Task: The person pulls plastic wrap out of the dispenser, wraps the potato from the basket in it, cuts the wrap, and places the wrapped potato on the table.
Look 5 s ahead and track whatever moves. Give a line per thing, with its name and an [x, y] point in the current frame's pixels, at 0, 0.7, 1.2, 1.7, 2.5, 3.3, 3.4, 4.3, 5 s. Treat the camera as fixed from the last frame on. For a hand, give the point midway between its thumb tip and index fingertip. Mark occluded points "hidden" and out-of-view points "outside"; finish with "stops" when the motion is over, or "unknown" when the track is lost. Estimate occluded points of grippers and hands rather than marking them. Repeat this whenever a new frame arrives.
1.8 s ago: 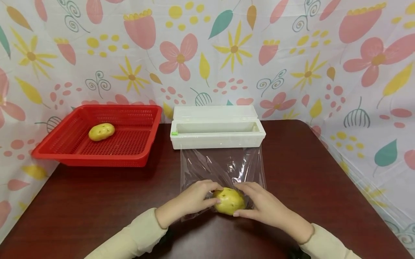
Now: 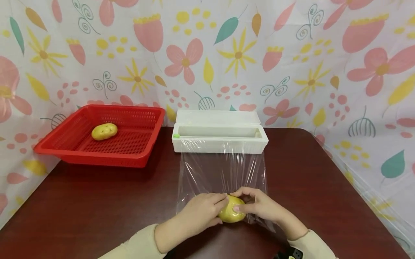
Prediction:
yellow potato: [231, 209] [231, 204] [228, 200] [226, 199] [227, 194] [226, 191] [226, 191] [230, 190] [229, 187]
clear plastic wrap sheet: [222, 179] [223, 176] [223, 174] [223, 173] [223, 172] [224, 170] [224, 169] [223, 167] [223, 165]
left hand: [232, 212] [230, 204] [228, 203] [228, 200] [229, 196] [226, 187] [227, 183] [237, 189] [236, 184]
right hand: [239, 204] [239, 195] [236, 206] [236, 203] [236, 195] [233, 188] [233, 188] [232, 182] [233, 180]

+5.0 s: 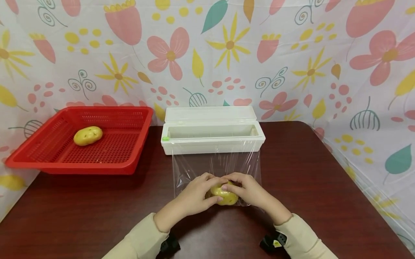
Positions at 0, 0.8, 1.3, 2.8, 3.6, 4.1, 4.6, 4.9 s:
yellow potato: [224, 194] [222, 192] [221, 191] [218, 187] [219, 183] [220, 182] stops
left hand: [231, 190] [228, 184] [225, 184] [222, 179] [224, 183] [224, 185] [223, 183] [224, 181]

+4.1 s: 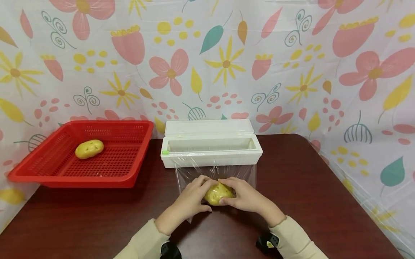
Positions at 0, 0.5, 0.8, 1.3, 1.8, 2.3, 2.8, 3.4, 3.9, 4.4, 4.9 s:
yellow potato: [219, 194] [218, 192] [218, 191] [218, 189] [218, 189] [218, 188] [217, 187] [218, 182] [217, 178] [216, 175] [216, 172]
left hand: [222, 197] [222, 194] [222, 193] [221, 191] [220, 191] [220, 189] [219, 186] [220, 182] [218, 178] [214, 173] [212, 173]
right hand: [225, 190] [226, 192] [227, 195] [228, 190] [227, 190] [229, 189] [230, 188] [231, 182] [231, 178] [231, 174] [232, 171]

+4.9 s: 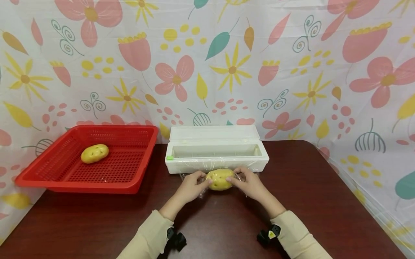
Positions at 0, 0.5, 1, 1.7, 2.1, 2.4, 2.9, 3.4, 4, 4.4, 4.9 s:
left hand: [217, 180] [216, 177] [211, 180] [197, 161] [188, 152] [184, 148] [181, 151] [179, 153] stops
right hand: [237, 178] [237, 178] [238, 180] [238, 174] [242, 167] [233, 163] [202, 154] [179, 153] [174, 157] stops

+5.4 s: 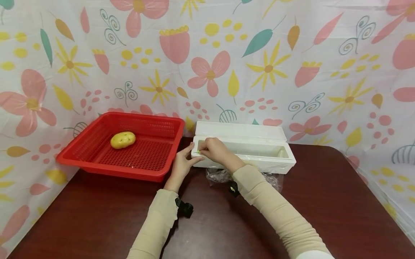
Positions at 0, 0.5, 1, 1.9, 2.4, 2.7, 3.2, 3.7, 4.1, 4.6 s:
green slide cutter: [200, 150] [218, 153] [241, 155] [290, 158] [291, 159] stops
left hand: [205, 149] [206, 150] [205, 150] [204, 150] [204, 150] [205, 151] [217, 150] [248, 175] [247, 173] [250, 167]
right hand: [206, 152] [225, 154] [247, 156] [298, 159] [297, 160] [294, 158] [265, 159] [258, 163] [260, 164] [259, 171]

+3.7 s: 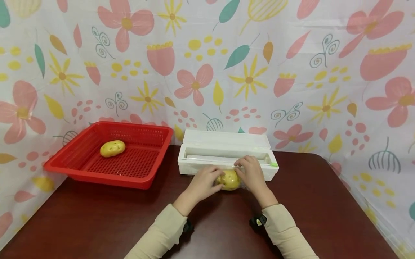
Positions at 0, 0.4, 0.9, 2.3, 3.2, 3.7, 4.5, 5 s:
yellow potato: [228, 180] [229, 179] [228, 182] [228, 188] [230, 192] [227, 190] [230, 194] [231, 196]
clear plastic wrap sheet: [228, 179] [229, 179] [228, 181] [228, 188] [232, 192] [231, 190] [234, 194] [234, 195]
left hand: [231, 180] [231, 178] [233, 172] [235, 184] [235, 193] [234, 194] [236, 196] [237, 198]
right hand: [242, 168] [243, 169] [241, 175] [242, 191] [261, 183] [263, 182] [262, 190] [261, 183]

